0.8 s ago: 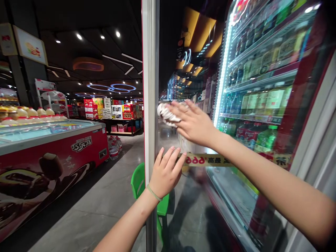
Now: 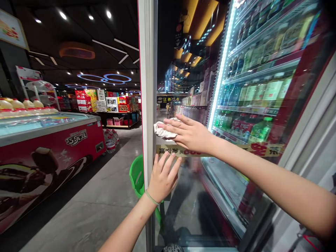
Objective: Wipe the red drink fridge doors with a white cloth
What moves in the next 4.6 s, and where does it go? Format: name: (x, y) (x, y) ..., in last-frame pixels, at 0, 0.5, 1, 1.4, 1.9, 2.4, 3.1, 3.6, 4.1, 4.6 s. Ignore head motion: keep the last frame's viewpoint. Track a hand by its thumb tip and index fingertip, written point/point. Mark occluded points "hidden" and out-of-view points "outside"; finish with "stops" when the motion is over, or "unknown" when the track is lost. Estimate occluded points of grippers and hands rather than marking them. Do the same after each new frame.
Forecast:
white cloth: (165, 130) (198, 111) (229, 133) (198, 122) (176, 147) (169, 137) (176, 152) (219, 145) (237, 151) (237, 149)
red-framed glass fridge door: (213, 126) (211, 122) (210, 124) (212, 126) (210, 129) (209, 132) (213, 133) (215, 131) (204, 128) (206, 129)
left hand: (176, 171)/(181, 159) (173, 171)/(180, 160) (173, 171)/(181, 160) (172, 172)/(180, 163) (169, 172)/(179, 166) (154, 158)/(156, 148) (152, 155)/(154, 142) (157, 157)/(158, 143) (188, 168)/(195, 156) (214, 181)/(215, 164)
right hand: (176, 136)/(162, 130) (194, 131)/(186, 117) (214, 141)/(220, 125) (193, 138)/(191, 122) (180, 155)/(172, 143) (170, 153)/(161, 142) (175, 163)/(169, 152) (208, 157)/(208, 144) (221, 158)/(224, 144) (235, 158)/(235, 144)

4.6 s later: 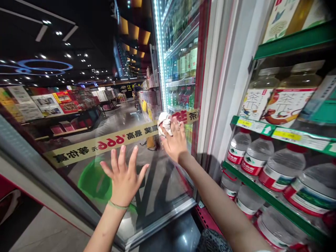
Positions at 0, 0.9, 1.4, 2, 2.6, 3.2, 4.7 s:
white cloth: (165, 124) (172, 144) (169, 151) (153, 149) (137, 154) (105, 178) (175, 157)
red-framed glass fridge door: (123, 112) (132, 117) (133, 117) (134, 122) (126, 124) (119, 131) (133, 126)
left hand: (147, 164)/(137, 148) (146, 167)/(137, 151) (143, 180)/(132, 167) (143, 186)/(130, 176) (123, 188)/(101, 180) (74, 206)/(69, 194) (124, 188)/(109, 182)
right hand: (165, 134)/(162, 120) (170, 155)/(166, 147) (163, 161)/(160, 151) (151, 166)/(144, 158) (136, 168)/(125, 161) (109, 185)/(93, 178) (164, 169)/(163, 158)

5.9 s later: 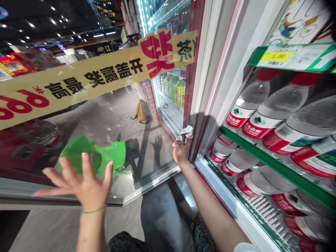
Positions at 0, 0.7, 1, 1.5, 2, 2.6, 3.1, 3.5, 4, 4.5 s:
white cloth: (185, 134) (182, 147) (182, 147) (184, 158) (185, 160) (169, 165) (175, 159) (168, 157) (158, 151) (148, 154)
red-framed glass fridge door: hidden (126, 99) (129, 103) (128, 109) (129, 113) (124, 111) (124, 114) (126, 114) (121, 110) (114, 113)
right hand: (169, 145)/(173, 136) (169, 152)/(170, 144) (172, 151)/(177, 144) (178, 160)/(183, 153) (183, 162)/(184, 159) (172, 165)/(171, 162) (175, 162)/(172, 157) (168, 161)/(165, 156) (159, 159)/(155, 154) (147, 160)/(143, 155)

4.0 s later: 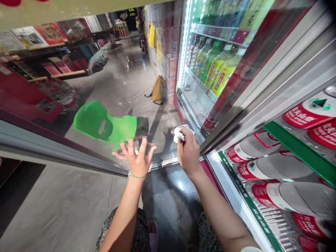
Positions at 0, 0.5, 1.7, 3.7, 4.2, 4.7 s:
white cloth: (181, 133) (168, 133) (133, 151) (143, 152) (151, 154) (160, 159)
red-framed glass fridge door: (147, 74) (139, 74) (127, 83) (133, 99) (133, 94) (138, 97)
left hand: (153, 148)/(146, 140) (130, 150)/(119, 141) (100, 157)/(98, 145) (111, 152)/(114, 148) (132, 149)/(134, 146) (149, 154)/(151, 153)
right hand: (180, 141)/(176, 135) (167, 140)/(163, 133) (135, 153)/(130, 149) (141, 159)/(135, 154) (155, 155)/(150, 150) (165, 160)/(165, 157)

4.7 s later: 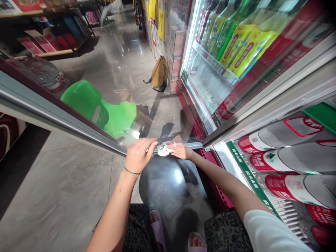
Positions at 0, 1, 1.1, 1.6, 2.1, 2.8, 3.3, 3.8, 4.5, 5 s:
white cloth: (165, 149) (192, 148) (193, 147) outside hidden hidden hidden hidden hidden hidden
red-framed glass fridge door: (142, 67) (162, 67) (161, 63) outside hidden hidden hidden hidden hidden hidden
left hand: (156, 144)/(158, 142) (152, 142)/(155, 137) (152, 141)/(154, 137) (154, 134)/(159, 142) unknown
right hand: (171, 150)/(169, 147) (195, 150)/(194, 146) (196, 151)/(195, 147) (260, 40)/outside unknown

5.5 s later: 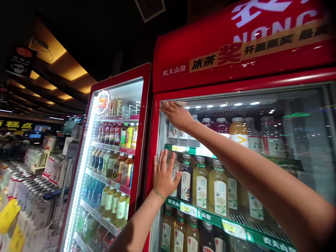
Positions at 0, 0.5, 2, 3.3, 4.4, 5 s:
white cloth: (172, 104) (164, 102) (170, 109) (173, 105) (203, 106) (224, 99)
left hand: (179, 170)/(175, 153) (180, 173)/(174, 154) (175, 161)/(173, 149) (175, 162)/(173, 149) (174, 161)/(174, 150) (204, 155)/(208, 145)
right hand: (167, 115)/(157, 109) (166, 112)/(157, 106) (170, 116)/(161, 109) (168, 111)/(159, 105) (200, 113)/(185, 106) (218, 112)/(202, 101)

